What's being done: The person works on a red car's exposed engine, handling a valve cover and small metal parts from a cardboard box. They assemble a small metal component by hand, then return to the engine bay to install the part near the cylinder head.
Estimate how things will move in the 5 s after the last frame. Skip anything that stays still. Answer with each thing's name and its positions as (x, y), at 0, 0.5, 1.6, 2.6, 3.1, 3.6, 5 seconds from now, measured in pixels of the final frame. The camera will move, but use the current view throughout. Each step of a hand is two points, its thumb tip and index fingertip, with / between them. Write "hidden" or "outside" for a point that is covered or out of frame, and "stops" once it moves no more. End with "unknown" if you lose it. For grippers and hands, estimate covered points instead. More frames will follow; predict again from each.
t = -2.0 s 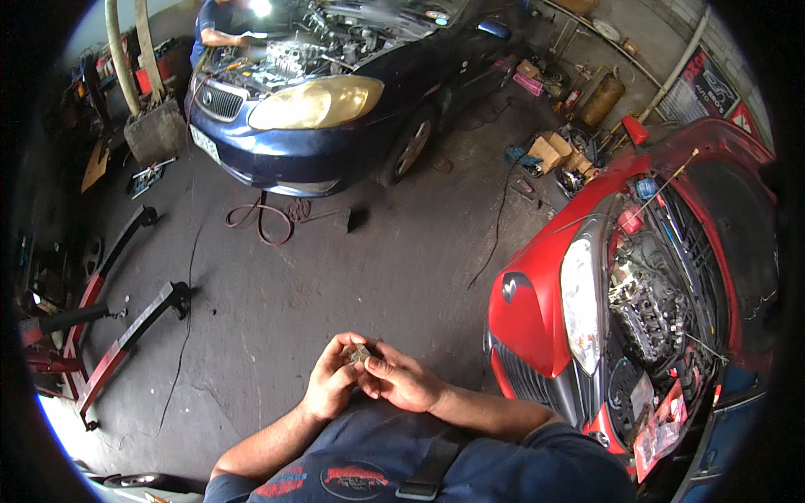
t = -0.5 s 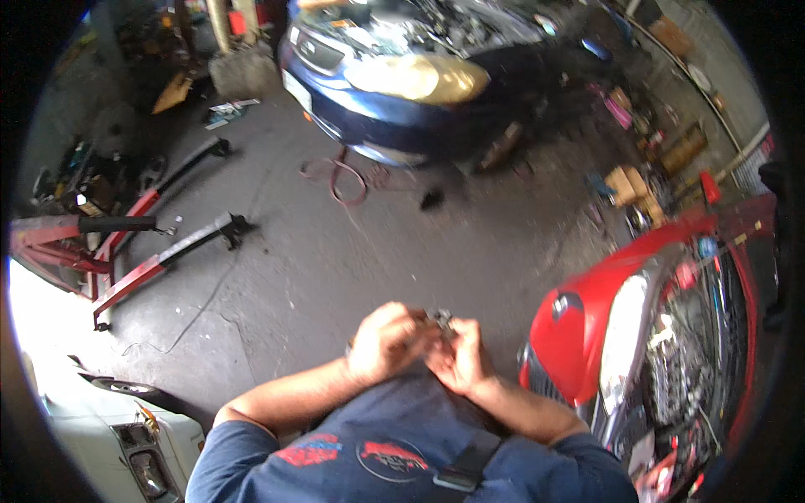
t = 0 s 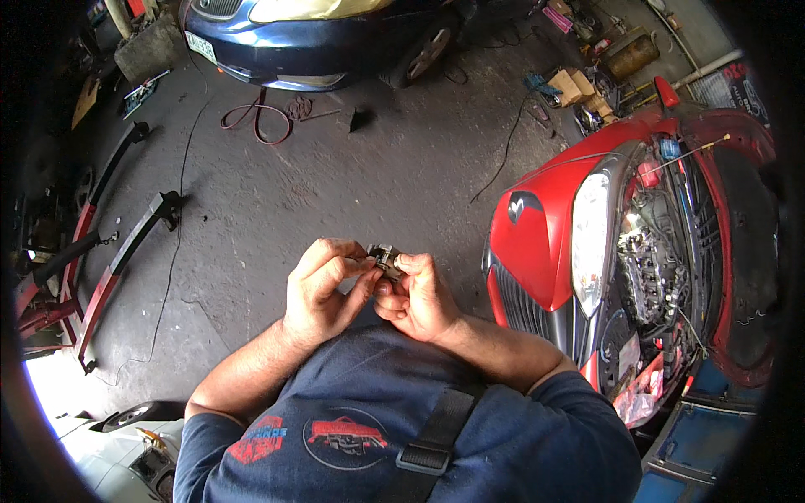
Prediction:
metal timing chain tensioner: (385, 258) (384, 261) (382, 292) (401, 286) (399, 271) (393, 276) (386, 284)
left hand: (374, 274)/(366, 265) (371, 276)/(364, 265) (400, 340)/(394, 235) (395, 326)/(383, 292) (392, 293)/(386, 273) (375, 291)/(376, 272) (365, 285)/(365, 275)
right hand: (401, 249)/(382, 274) (399, 253)/(381, 279) (396, 312)/(368, 265) (422, 308)/(382, 263) (421, 271)/(377, 265) (409, 266)/(370, 286) (408, 248)/(372, 288)

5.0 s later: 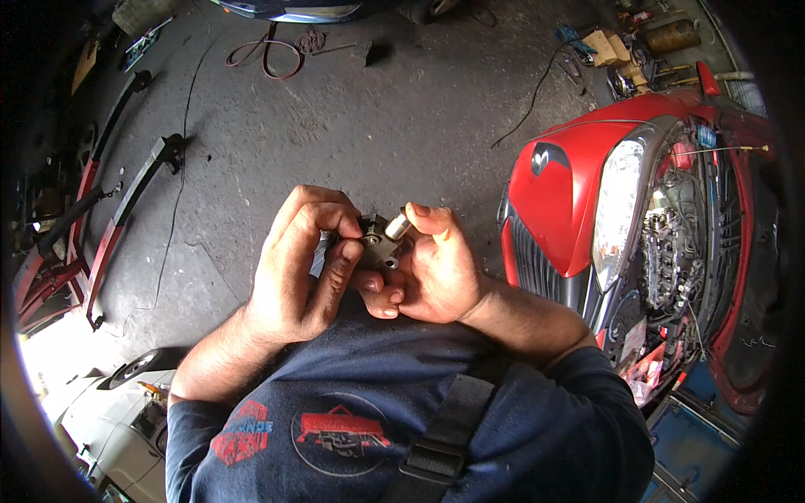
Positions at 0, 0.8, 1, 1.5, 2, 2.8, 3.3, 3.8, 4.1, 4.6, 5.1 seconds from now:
metal timing chain tensioner: (381, 243) (363, 257) (363, 251) (358, 323) (341, 325) (351, 309) (333, 284) (333, 289) (331, 250) (330, 241) (330, 255)
left hand: (354, 242)/(353, 231) (338, 262)/(343, 235) (336, 268)/(331, 244) (328, 337)/(340, 288) (318, 338)/(318, 294) (321, 328)/(324, 286) (304, 294)/(308, 259) (307, 304)/(306, 263) (302, 268)/(296, 238) (316, 259)/(300, 233) (328, 289)/(308, 257)
right hand: (413, 197)/(364, 246) (376, 192)/(341, 271) (349, 280)/(327, 248) (350, 340)/(346, 308) (340, 348)/(334, 318) (341, 333)/(338, 307) (325, 319)/(335, 318) (320, 322)/(339, 314) (317, 287)/(313, 246) (342, 257)/(317, 215) (320, 315)/(319, 214)

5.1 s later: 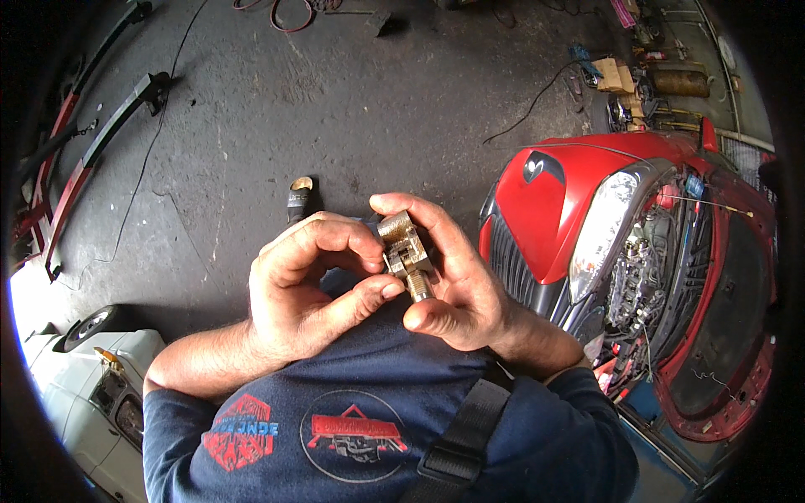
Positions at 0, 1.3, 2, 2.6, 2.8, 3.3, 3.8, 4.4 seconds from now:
metal timing chain tensioner: (405, 253) (408, 257) (400, 265) (406, 263) (405, 265) stops
left hand: (390, 289)/(372, 250) (390, 296)/(379, 248) (360, 259)/(373, 258) (363, 256)/(377, 266) (364, 254)/(378, 263) (367, 262)/(377, 275) (363, 263)/(382, 279) (358, 271)/(372, 264)
right hand: (419, 330)/(382, 199) (392, 346)/(391, 208) (384, 345)/(383, 212) (388, 324)/(382, 226) (383, 332)/(379, 224) (386, 337)/(380, 235) (386, 313)/(379, 234) (385, 313)/(376, 227)

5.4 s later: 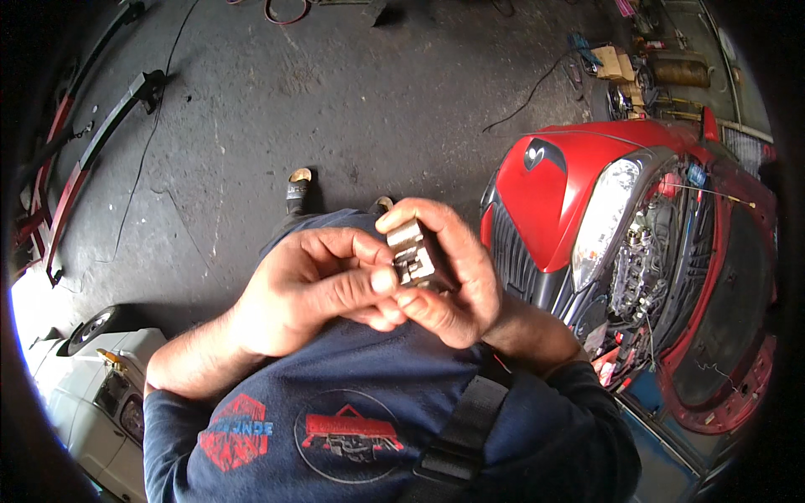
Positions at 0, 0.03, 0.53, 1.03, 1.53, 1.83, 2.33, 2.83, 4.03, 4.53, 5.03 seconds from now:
metal timing chain tensioner: (416, 257) (417, 248) (420, 205) (413, 181) (381, 224) (369, 242) (373, 257) (374, 260) (364, 264) (367, 253) (369, 229)
left hand: (382, 283)/(394, 265) (390, 289)/(398, 254) (435, 275)/(427, 165) (344, 170)/(419, 132) (312, 115)/(406, 173) (302, 125)/(407, 190) (322, 133)/(412, 221) (342, 156)/(404, 235) (352, 159)/(397, 219) (362, 147)/(400, 220) (340, 138)/(396, 216)
right hand: (399, 304)/(391, 205) (403, 285)/(398, 193) (445, 210)/(395, 166) (436, 185)/(406, 132) (384, 248)/(397, 211) (382, 264)/(382, 218) (397, 246)/(391, 230) (389, 254)/(388, 245) (387, 249)/(384, 235) (385, 256)/(391, 233) (385, 261)/(395, 241)

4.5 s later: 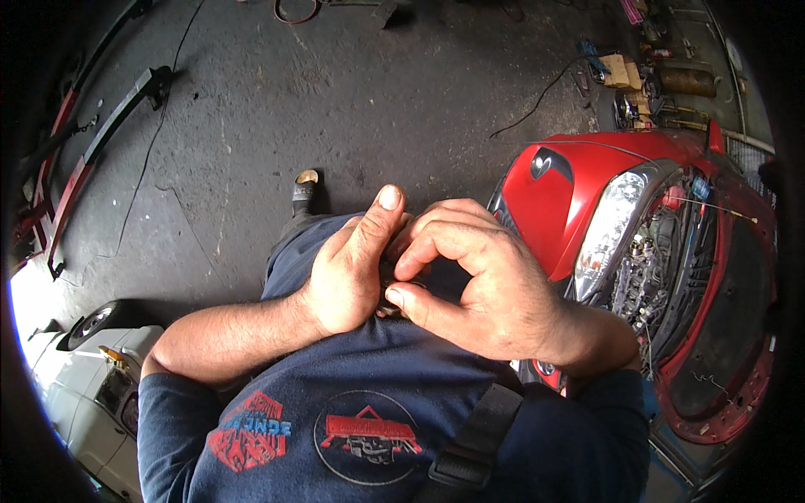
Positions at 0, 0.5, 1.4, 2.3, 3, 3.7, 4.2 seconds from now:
metal timing chain tensioner: (387, 289) (392, 268) (365, 272) (373, 236) (411, 260) (439, 287) (438, 239)
left hand: (384, 182)/(419, 255) (364, 176)/(415, 252) (273, 295)/(385, 236) (309, 117)/(389, 184) (300, 183)/(436, 226) (388, 265)/(450, 307) (393, 166)/(458, 274)
right hand: (405, 292)/(412, 272) (405, 297)/(417, 282) (388, 316)/(401, 298) (375, 272)/(381, 218) (404, 284)/(423, 234) (437, 316)/(445, 257) (474, 232)/(434, 226)

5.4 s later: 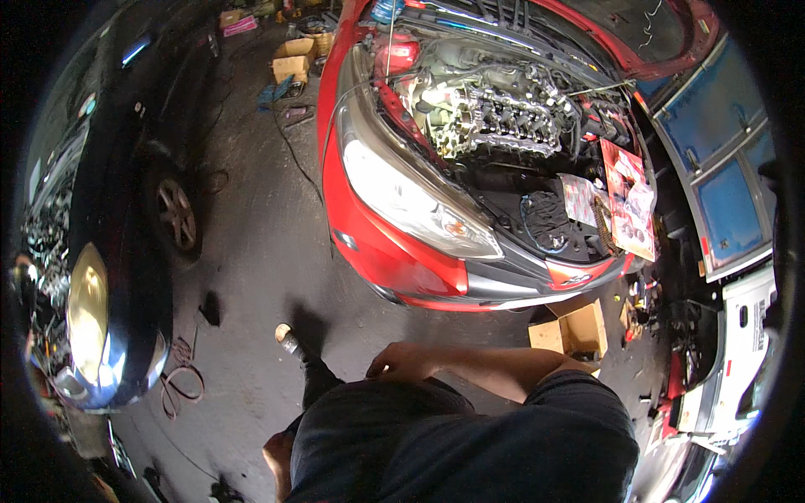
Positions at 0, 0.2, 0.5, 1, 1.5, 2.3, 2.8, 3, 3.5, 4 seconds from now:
metal timing chain tensioner: hidden hidden hidden hidden (375, 175) (430, 132) (445, 141) (450, 138) (455, 148) (455, 146)
left hand: (289, 433)/(289, 437) (257, 383)/(251, 388) (215, 335)/(210, 340) (230, 207)/(231, 218) (309, 57)/(310, 65) (407, 55)/(414, 58) (419, 67)/(426, 71) (425, 66)/(432, 69) (445, 48)/(448, 54) (443, 51)/(446, 57)
right hand: (372, 380)/(366, 378) (320, 345)/(316, 340) (307, 314)/(303, 311) (302, 220)/(299, 218) (375, 173)/(374, 174) (434, 129)/(444, 134) (439, 140)/(453, 139) (442, 138)/(457, 136) (446, 146)/(460, 146) (448, 140)/(457, 147)

